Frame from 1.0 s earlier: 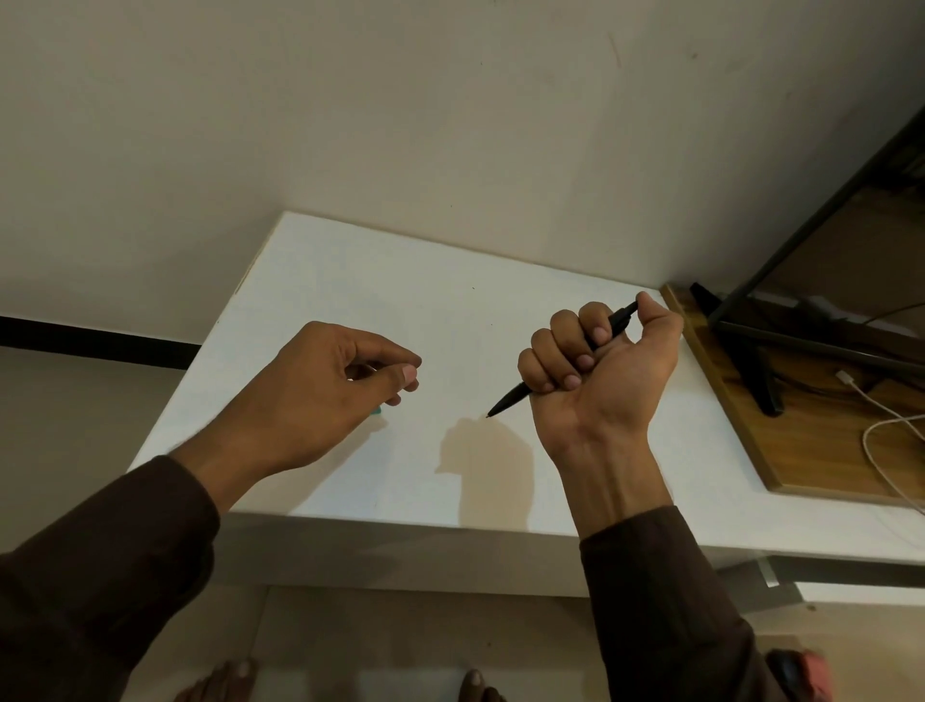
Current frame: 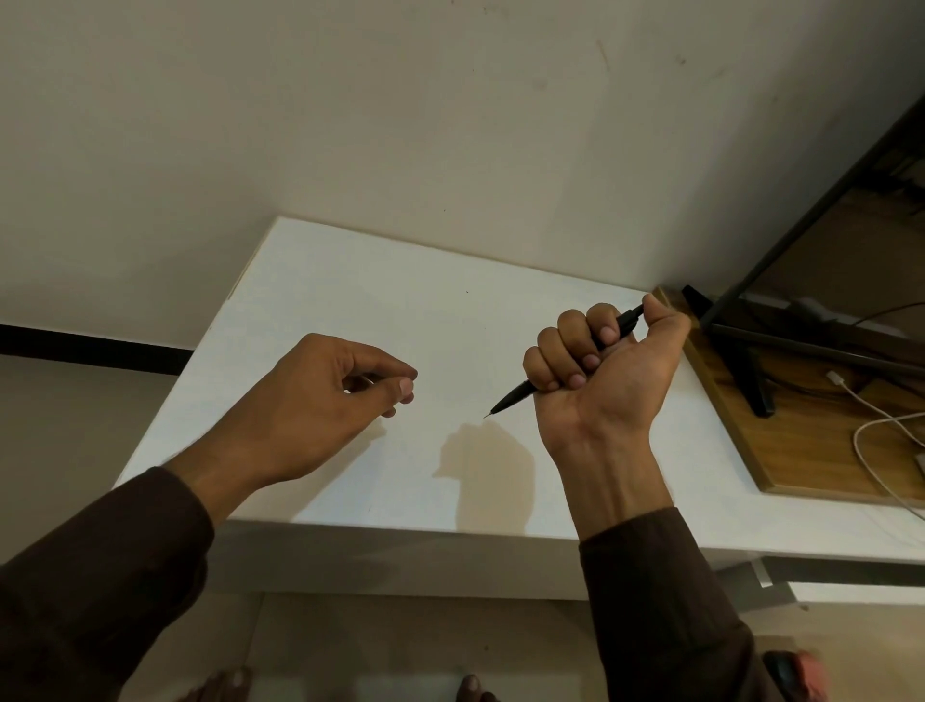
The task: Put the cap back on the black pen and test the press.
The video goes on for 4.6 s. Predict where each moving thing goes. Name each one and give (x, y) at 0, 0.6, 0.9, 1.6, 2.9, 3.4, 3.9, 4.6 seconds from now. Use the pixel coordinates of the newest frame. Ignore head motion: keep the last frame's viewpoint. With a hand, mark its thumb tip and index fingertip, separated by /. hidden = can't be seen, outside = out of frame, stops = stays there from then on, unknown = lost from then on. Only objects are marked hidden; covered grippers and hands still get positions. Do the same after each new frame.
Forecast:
black mechanical pen: (568, 359) (572, 357) (577, 358) (583, 357) (593, 359) (593, 371) (590, 374) (577, 374)
left hand: (401, 377)/(417, 371) (402, 384)/(416, 377) (405, 386)/(419, 379) (410, 391)/(421, 382) (436, 443)/(462, 453) (442, 449)/(469, 452) (447, 452)/(483, 446) (453, 458)/(493, 429)
right hand: (638, 300)/(606, 347) (644, 298)/(609, 345) (646, 301)/(614, 344) (654, 304)/(621, 345) (663, 308)/(630, 347) (657, 329)/(636, 359) (651, 329)/(633, 359) (637, 324)/(617, 358)

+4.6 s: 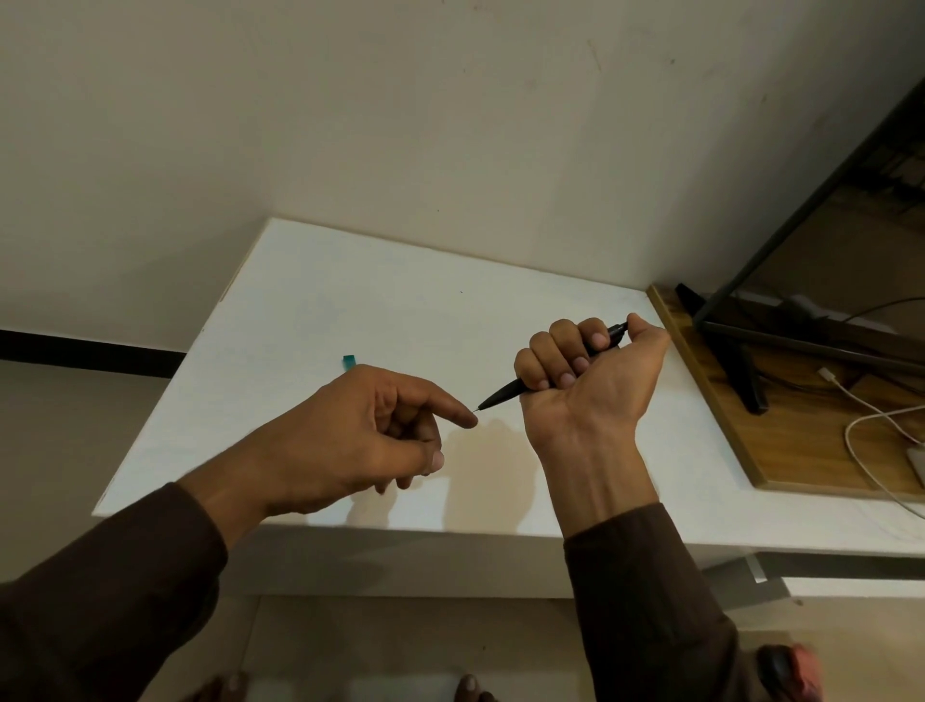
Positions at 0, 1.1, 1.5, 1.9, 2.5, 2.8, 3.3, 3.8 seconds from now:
black mechanical pen: (555, 366) (489, 366) (463, 405) (444, 407) stops
small teal lead case: (350, 363) (350, 363) (350, 363) (342, 383) (391, 392) (407, 398) stops
left hand: (432, 451)/(471, 421) (381, 390)/(395, 381) (344, 374)/(351, 367) (347, 400)/(335, 356) (405, 418)/(398, 364) (422, 422)/(400, 351) (387, 392)/(377, 356) (384, 403)/(364, 365)
right hand: (615, 317)/(594, 350) (489, 321)/(477, 326) (453, 361)/(470, 388) (435, 361)/(454, 394) (478, 348)/(488, 394) (494, 353)/(492, 370) (491, 401)/(489, 373) (491, 405)/(494, 367)

